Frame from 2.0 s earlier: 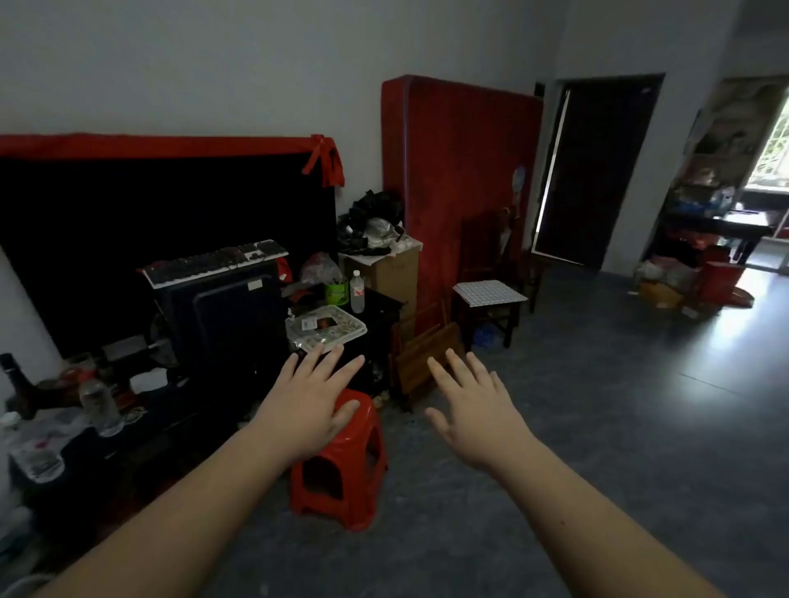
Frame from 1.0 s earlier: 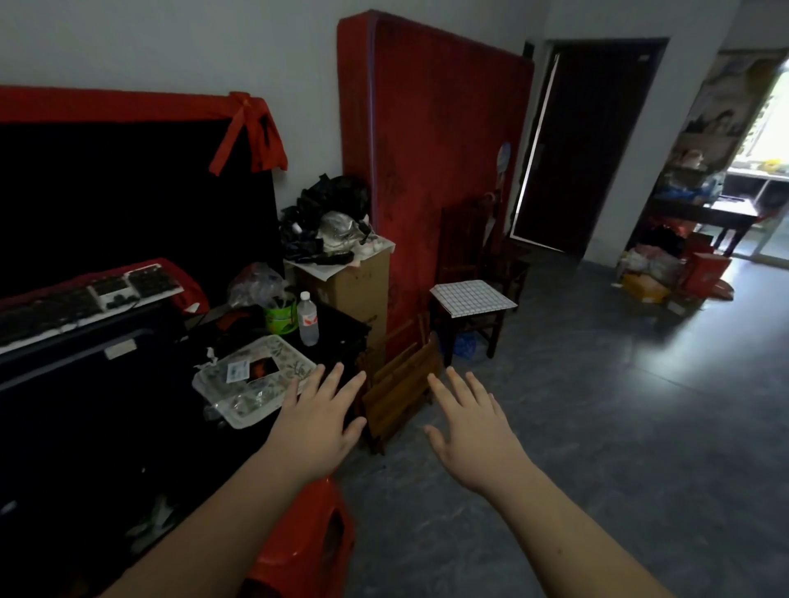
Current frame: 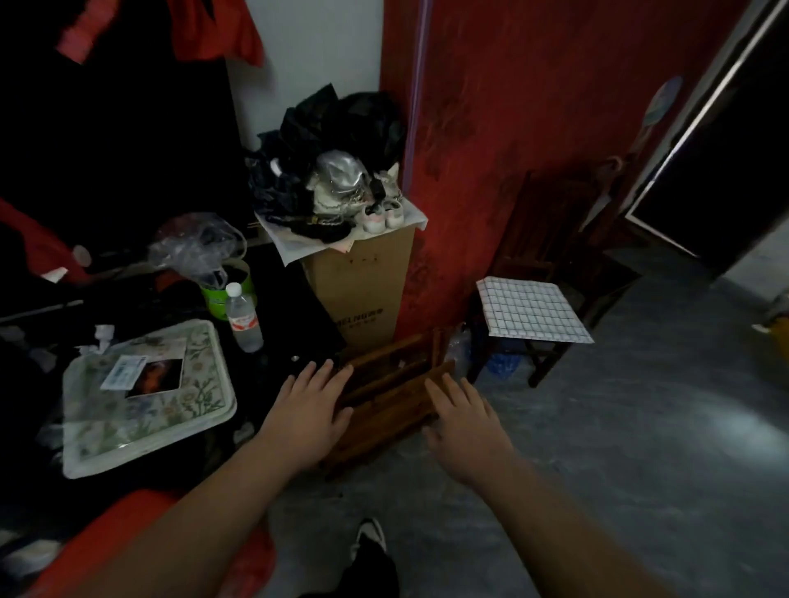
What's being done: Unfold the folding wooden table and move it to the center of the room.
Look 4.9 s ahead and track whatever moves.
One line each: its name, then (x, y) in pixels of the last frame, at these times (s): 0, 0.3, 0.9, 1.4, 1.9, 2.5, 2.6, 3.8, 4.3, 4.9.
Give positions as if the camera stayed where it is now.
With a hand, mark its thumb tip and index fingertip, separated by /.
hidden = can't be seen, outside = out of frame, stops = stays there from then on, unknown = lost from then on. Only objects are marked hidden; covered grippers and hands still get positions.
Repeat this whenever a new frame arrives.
folding wooden table: (387, 401) (387, 401) (387, 401) (392, 416) (385, 434) outside outside hidden hidden hidden
left hand: (353, 401)/(351, 358) (374, 353)/(370, 328) (382, 367)/(375, 346) (389, 385)/(383, 377) (400, 408)/(391, 395) outside outside unknown
right hand: (422, 421)/(429, 372) (421, 358)/(419, 329) (398, 356)/(389, 339) (411, 375)/(405, 369) (425, 383)/(422, 377) outside outside unknown

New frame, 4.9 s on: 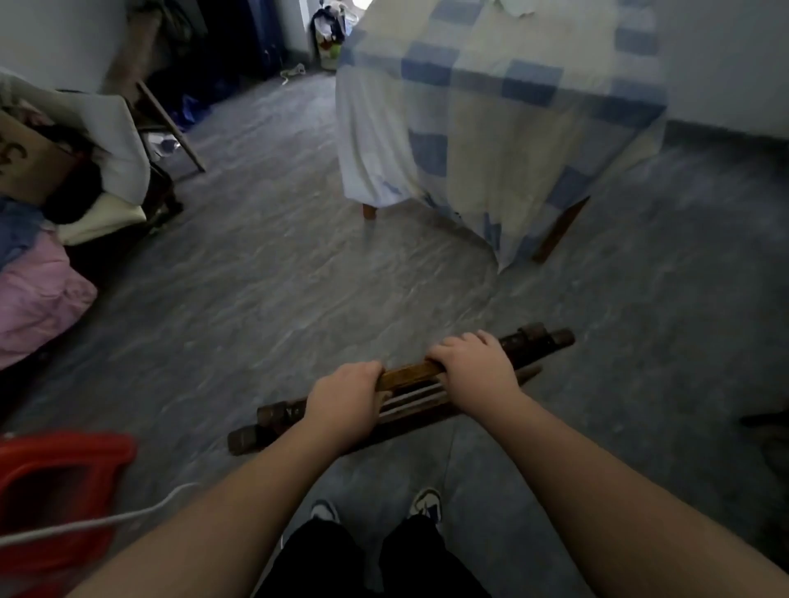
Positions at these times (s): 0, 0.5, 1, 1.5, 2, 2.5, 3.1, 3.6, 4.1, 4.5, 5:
folding wooden table: (409, 395) (426, 324) (413, 340) (412, 340) (410, 351) (398, 373) (397, 411) (399, 410) (397, 411) (395, 413) (396, 418)
left hand: (388, 385)/(384, 382) (407, 353)/(404, 355) (413, 357)/(415, 365) (412, 357)/(417, 361) (405, 406)/(401, 377) (397, 451)/(394, 402) (395, 451)/(388, 420) (391, 451)/(384, 422) (382, 442)/(376, 417) (352, 432)/(356, 409) (323, 434)/(337, 407)
right hand: (436, 370)/(428, 360) (423, 325)/(419, 323) (418, 329)/(410, 324) (418, 333)/(413, 322) (405, 396)/(404, 379) (392, 435)/(404, 413) (395, 452)/(409, 427) (394, 452)/(410, 427) (403, 451)/(415, 426) (432, 457)/(442, 429) (460, 464)/(466, 435)

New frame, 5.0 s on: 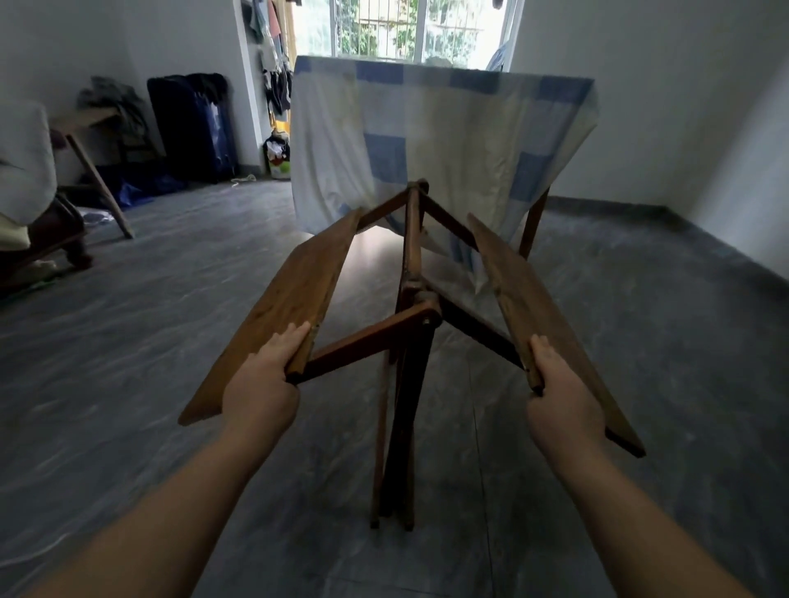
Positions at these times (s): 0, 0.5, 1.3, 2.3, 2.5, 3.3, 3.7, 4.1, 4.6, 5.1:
folding wooden table: (413, 321) (413, 263) (451, 233) (470, 263) (468, 271) (464, 309) (463, 336) (461, 346) stops
left hand: (274, 386)/(304, 317) (250, 274)/(291, 224) (369, 223)/(398, 192) (466, 293)/(476, 264) (458, 304)/(477, 269) (468, 375)/(477, 322) (466, 446)/(470, 374) (464, 461)/(468, 388) (463, 416)/(456, 371) (443, 410)/(425, 363)
right hand: (543, 396)/(537, 335) (565, 314)/(557, 268) (554, 244)/(530, 210) (502, 295)/(493, 271) (505, 312)/(491, 274) (481, 371)/(485, 325) (476, 437)/(480, 376) (473, 461)/(478, 396) (503, 421)/(501, 378) (507, 422)/(511, 378)

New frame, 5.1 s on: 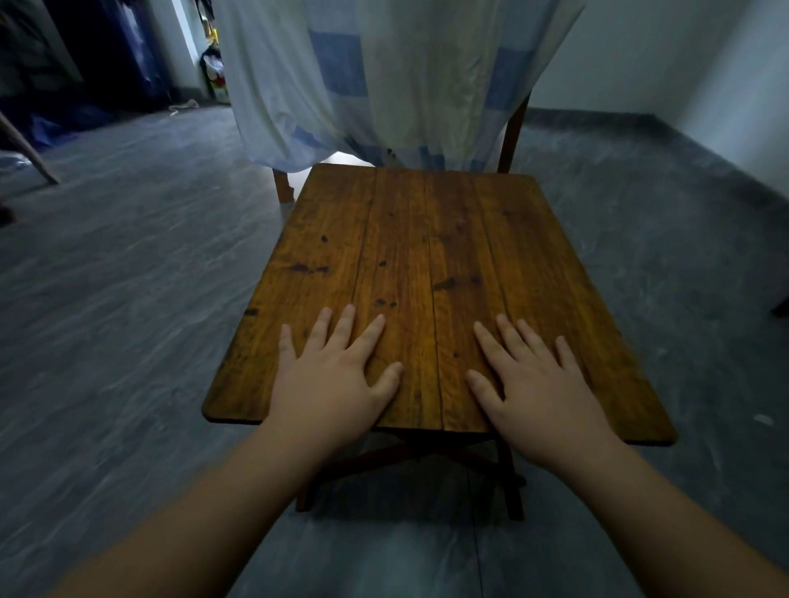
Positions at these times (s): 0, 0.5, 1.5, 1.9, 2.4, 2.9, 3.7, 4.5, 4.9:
left hand: (401, 356)/(381, 304) (385, 339)/(361, 308) unknown

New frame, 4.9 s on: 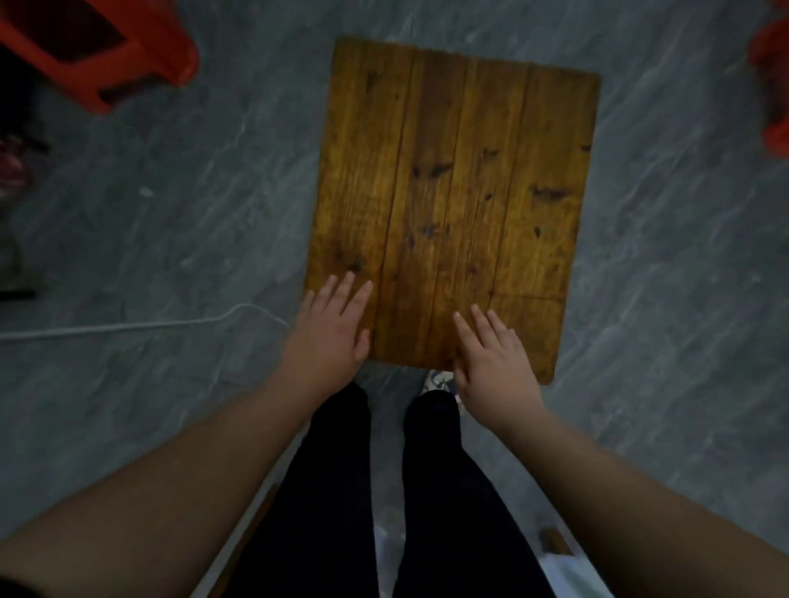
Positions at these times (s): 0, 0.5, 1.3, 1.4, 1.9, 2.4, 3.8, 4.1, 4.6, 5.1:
folding wooden table: (449, 210) (449, 212) (467, 107) (467, 88) (477, 13) (478, 17) (503, 14) stops
left hand: (366, 330)/(366, 284) (404, 365)/(414, 312) (429, 240)/(441, 187) (432, 221)/(445, 167) (441, 142)/(456, 83) (441, 141)/(456, 76) (448, 88)/(472, 37) (400, 35)/outside outside outside
right hand: (456, 357)/(460, 310) (432, 368)/(434, 316) (454, 246)/(451, 196) (460, 228)/(455, 175) (467, 149)/(466, 89) (482, 150)/(469, 85) (496, 112)/(496, 52) (452, 84)/(466, 33) (382, 23)/outside outside

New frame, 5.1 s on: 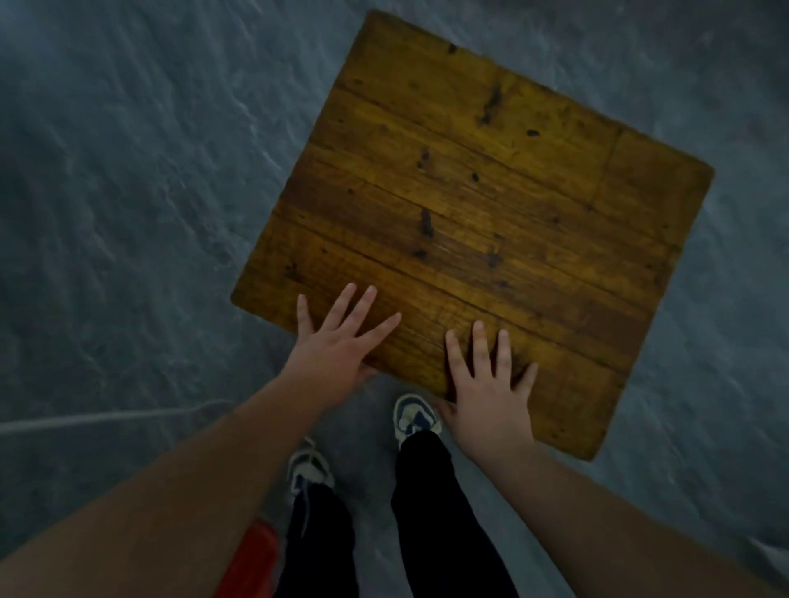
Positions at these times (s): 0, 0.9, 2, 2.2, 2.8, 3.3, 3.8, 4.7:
folding wooden table: (475, 228) (494, 189) (501, 184) stops
left hand: (381, 363)/(399, 309) (388, 301)/(417, 264) (394, 297)/(420, 254) (397, 288)/(418, 244) (468, 182)/(492, 97) (461, 189)/(486, 116) (461, 190)/(488, 116) outside
right hand: (427, 392)/(455, 330) (446, 334)/(464, 286) (488, 354)/(511, 310) (492, 348)/(518, 305) (545, 208)/(595, 168) (539, 220)/(586, 182) (541, 218)/(589, 180) outside

